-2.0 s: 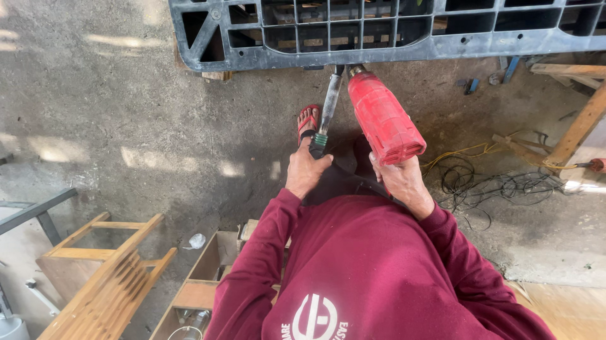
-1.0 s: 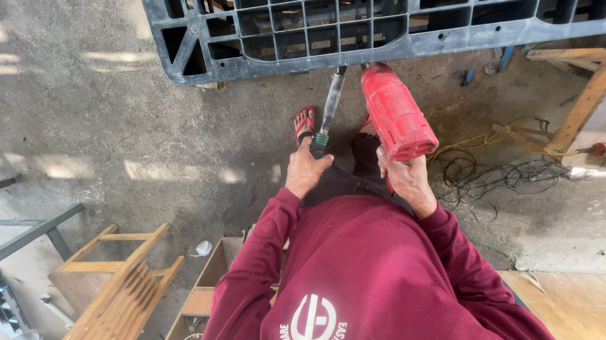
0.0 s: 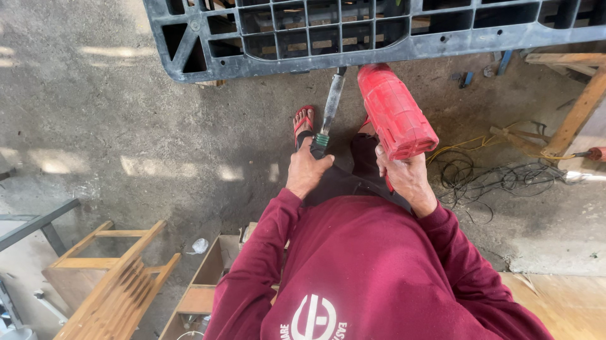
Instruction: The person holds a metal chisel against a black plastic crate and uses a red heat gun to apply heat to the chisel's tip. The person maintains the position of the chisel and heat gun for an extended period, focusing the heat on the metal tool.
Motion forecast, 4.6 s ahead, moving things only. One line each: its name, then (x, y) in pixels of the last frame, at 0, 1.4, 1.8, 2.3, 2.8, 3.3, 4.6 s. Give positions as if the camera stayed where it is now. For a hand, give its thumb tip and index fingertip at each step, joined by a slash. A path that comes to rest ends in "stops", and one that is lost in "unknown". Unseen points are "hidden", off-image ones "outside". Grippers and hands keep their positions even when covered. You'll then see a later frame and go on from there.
left hand: (330, 159)/(315, 142) (326, 152)/(308, 137) stops
right hand: (379, 149)/(381, 140) (372, 152)/(375, 146) (373, 156)/(376, 148) (376, 155)/(378, 153) (380, 154)/(383, 154) (383, 154)/(386, 151) (372, 152)/(374, 147)

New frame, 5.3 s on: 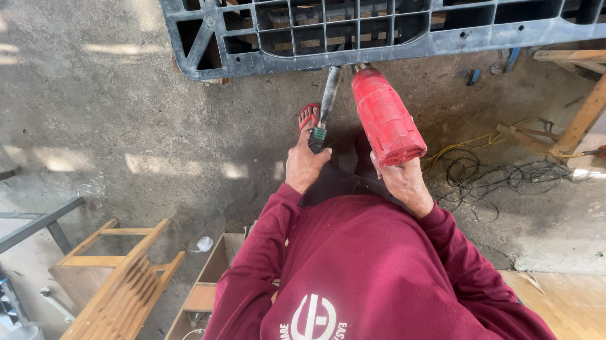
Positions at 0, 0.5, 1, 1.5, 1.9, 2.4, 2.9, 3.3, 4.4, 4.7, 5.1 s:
red heat gun: (387, 116) (385, 123) (413, 125) (421, 119) (425, 119) (512, 129) outside outside outside stops
metal chisel with green and black handle: (326, 110) (327, 109) (336, 108) (343, 104) (341, 104) (417, 102) outside outside outside outside outside
left hand: (330, 150)/(312, 133) (327, 152)/(309, 136) (329, 154)/(309, 138) (334, 152)/(317, 136) (332, 153)/(314, 139) (399, 138)/(395, 119) (595, 128)/(592, 110) outside outside outside outside
right hand: (375, 156)/(376, 152) (369, 161)/(375, 150) (376, 160)/(381, 153) (383, 152)/(386, 146) (386, 156)/(388, 152) (440, 156)/(439, 158) (605, 147)/(594, 149) outside outside outside outside

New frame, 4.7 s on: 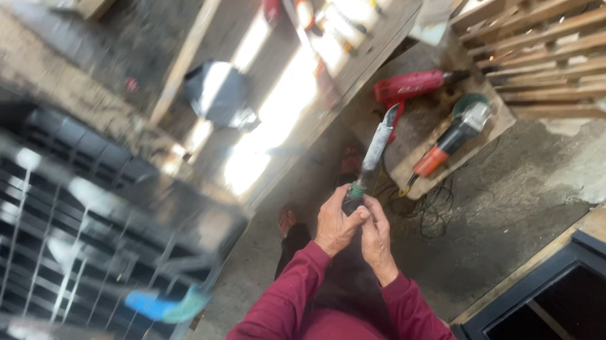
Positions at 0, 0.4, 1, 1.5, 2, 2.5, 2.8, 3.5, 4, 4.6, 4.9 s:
metal chisel with green and black handle: (372, 161) (344, 210) (277, 315) outside outside outside outside outside outside outside outside
left hand: (369, 213)/(353, 186) (361, 296)/(331, 253) outside outside outside outside outside outside outside stops
right hand: (364, 211)/(359, 196) (344, 258)/(344, 239) outside/(301, 338) outside outside outside outside outside outside outside outside

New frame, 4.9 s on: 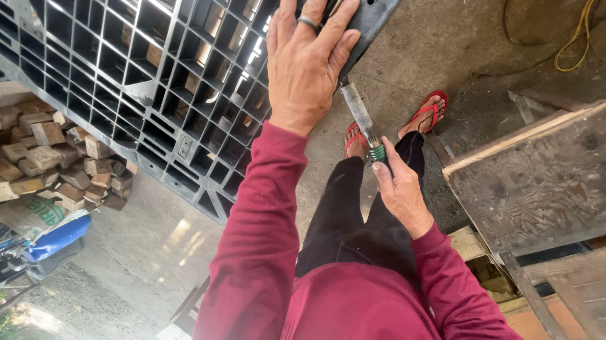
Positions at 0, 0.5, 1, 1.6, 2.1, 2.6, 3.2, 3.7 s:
metal chisel with green and black handle: (365, 126) (365, 123) (368, 118) (373, 117) (373, 113) (373, 119) (360, 119) (368, 116)
left hand: (355, 34)/outside (328, 160)/(319, 138) (323, 110)/(295, 75) (320, 110)/(299, 75) (322, 115)/(315, 102) (320, 117)/(314, 111) (320, 116)/(316, 116) (325, 112)/(318, 105)
right hand: (376, 165)/(382, 141) (379, 165)/(384, 138) (381, 160)/(386, 135) (386, 162)/(389, 138) (387, 149)/(388, 127) (387, 158)/(391, 132) (371, 155)/(379, 129) (376, 155)/(381, 131)

